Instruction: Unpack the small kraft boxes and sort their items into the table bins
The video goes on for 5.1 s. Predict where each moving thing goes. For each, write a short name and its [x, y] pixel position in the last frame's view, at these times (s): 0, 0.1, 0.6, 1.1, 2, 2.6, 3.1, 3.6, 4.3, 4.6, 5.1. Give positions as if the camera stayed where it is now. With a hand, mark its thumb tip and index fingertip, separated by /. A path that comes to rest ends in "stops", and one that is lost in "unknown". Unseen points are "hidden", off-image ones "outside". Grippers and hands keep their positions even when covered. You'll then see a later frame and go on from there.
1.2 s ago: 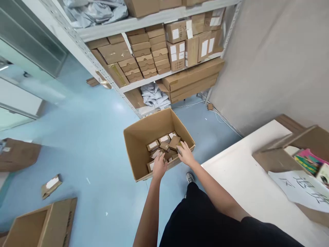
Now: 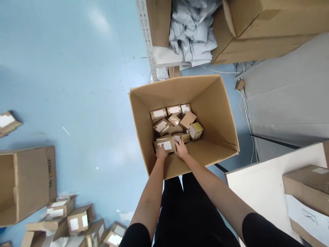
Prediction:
small kraft box with white label: [166, 145] [166, 145] [168, 144] [170, 143] [227, 161] outside [270, 232] [275, 235] [270, 235] [271, 236] [274, 238]
black and yellow utility knife: hidden hidden hidden hidden hidden [256, 235] [256, 235] [256, 235] [259, 233] [288, 244] [274, 239]
left hand: [168, 152]/[163, 144] [167, 151]/[162, 143] [166, 148]/[163, 142] [169, 147]/[168, 142] [219, 160]/[224, 148] [279, 244]/[286, 238] [256, 231]/[259, 217] [264, 226]/[274, 223] [263, 233]/[271, 226] [265, 235]/[271, 226] [266, 237]/[276, 229]
right hand: [175, 152]/[174, 141] [173, 151]/[171, 140] [174, 146]/[170, 136] [179, 145]/[175, 141] unknown

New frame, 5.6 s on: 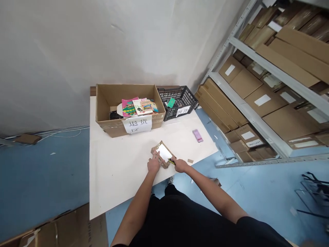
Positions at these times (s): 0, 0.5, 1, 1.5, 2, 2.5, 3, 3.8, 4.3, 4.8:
black and yellow utility knife: [173, 162] [182, 156] [174, 146] [173, 146] [173, 145] [163, 158] [170, 155] [182, 155] [178, 155] [178, 157]
left hand: [163, 160]/[160, 151] [163, 159]/[161, 152] [170, 161]/[162, 156] [165, 163]/[163, 159] [166, 166]/[163, 160] [160, 171]/[160, 161] [158, 173]/[159, 161] [164, 162]/[165, 155] stops
right hand: [176, 167]/[171, 160] [182, 162]/[181, 154] [173, 152]/[175, 144] [172, 152]/[173, 145] [173, 150]/[174, 144] [165, 158]/[161, 157] [173, 158]/[169, 157] [185, 157]/[182, 151] [179, 159]/[177, 152] unknown

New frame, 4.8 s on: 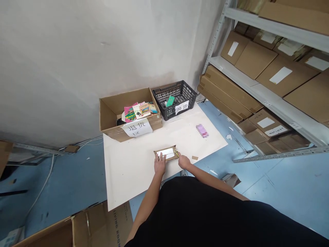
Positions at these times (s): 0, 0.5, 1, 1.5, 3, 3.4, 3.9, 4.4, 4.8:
black and yellow utility knife: [179, 156] [179, 158] [180, 153] [172, 140] [184, 152] [185, 153] [184, 151] [186, 153] [183, 151]
left hand: [165, 161]/[165, 155] [165, 161]/[165, 155] [160, 159]/[160, 151] [165, 166]/[165, 156] [177, 159]/[175, 154] [176, 160]/[174, 154] [176, 159]/[174, 155] [174, 158]/[172, 153] [172, 158]/[170, 152]

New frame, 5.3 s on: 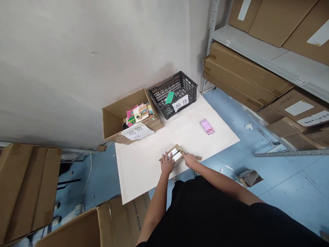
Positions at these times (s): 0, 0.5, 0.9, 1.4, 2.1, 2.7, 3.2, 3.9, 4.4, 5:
small kraft box with white label: [172, 156] [172, 156] [172, 156] [182, 155] [173, 158] [165, 163] [154, 171] [160, 164] stops
black and yellow utility knife: [182, 154] [182, 152] [182, 153] [188, 150] [177, 152] [173, 159] [160, 167] [158, 159] [162, 169] [173, 164]
right hand: [186, 160]/[181, 152] [184, 157]/[180, 150] [184, 158]/[181, 152] [185, 155]/[189, 151] [173, 157]/[177, 153] [171, 157]/[172, 160] [157, 166]/[159, 167] [159, 164]/[158, 157] [163, 175]/[162, 168] [169, 168]/[175, 160]

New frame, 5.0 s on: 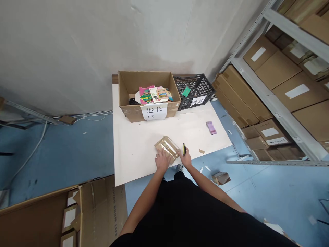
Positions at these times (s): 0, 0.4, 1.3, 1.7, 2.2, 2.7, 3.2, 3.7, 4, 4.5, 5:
small kraft box with white label: [168, 149] [165, 143] [170, 143] [170, 143] [169, 143] [169, 143] [171, 147] [162, 145] stops
black and yellow utility knife: [184, 150] [180, 139] [186, 149] [187, 150] [188, 152] [182, 142] [184, 143] [175, 133] [180, 138] [175, 142] [178, 146]
left hand: [170, 155]/[162, 148] [165, 153]/[164, 143] [174, 149]/[171, 140] [174, 149]/[171, 140] [174, 149]/[170, 141] [164, 145]/[160, 139] [167, 157]/[174, 145] [164, 153]/[163, 144] stops
right hand: [180, 153]/[186, 147] [176, 141]/[181, 137] [184, 144]/[185, 147] [184, 145]/[185, 149] [186, 149]/[186, 152] [177, 144]/[181, 143] [178, 145]/[182, 144] [171, 136]/[175, 133] [180, 139]/[180, 134] [175, 146]/[173, 139] [180, 151]/[176, 145]

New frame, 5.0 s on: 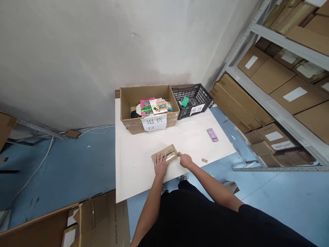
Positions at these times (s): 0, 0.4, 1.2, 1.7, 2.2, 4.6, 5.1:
small kraft box with white label: [164, 156] [166, 155] [172, 152] [177, 151] [176, 151] [183, 153] [184, 153]
black and yellow utility knife: [180, 156] [179, 151] [196, 149] [200, 146] [203, 146] stops
left hand: [167, 163]/[166, 154] [169, 161]/[167, 153] [178, 155]/[172, 150] [176, 151]/[171, 146] [175, 151]/[167, 148] [181, 154]/[176, 153] [180, 156]/[177, 154]
right hand: [182, 162]/[178, 155] [181, 155]/[177, 148] [196, 149]/[197, 150] [194, 146]/[195, 143] [179, 147]/[179, 141] [183, 149]/[184, 139] [183, 144]/[183, 146]

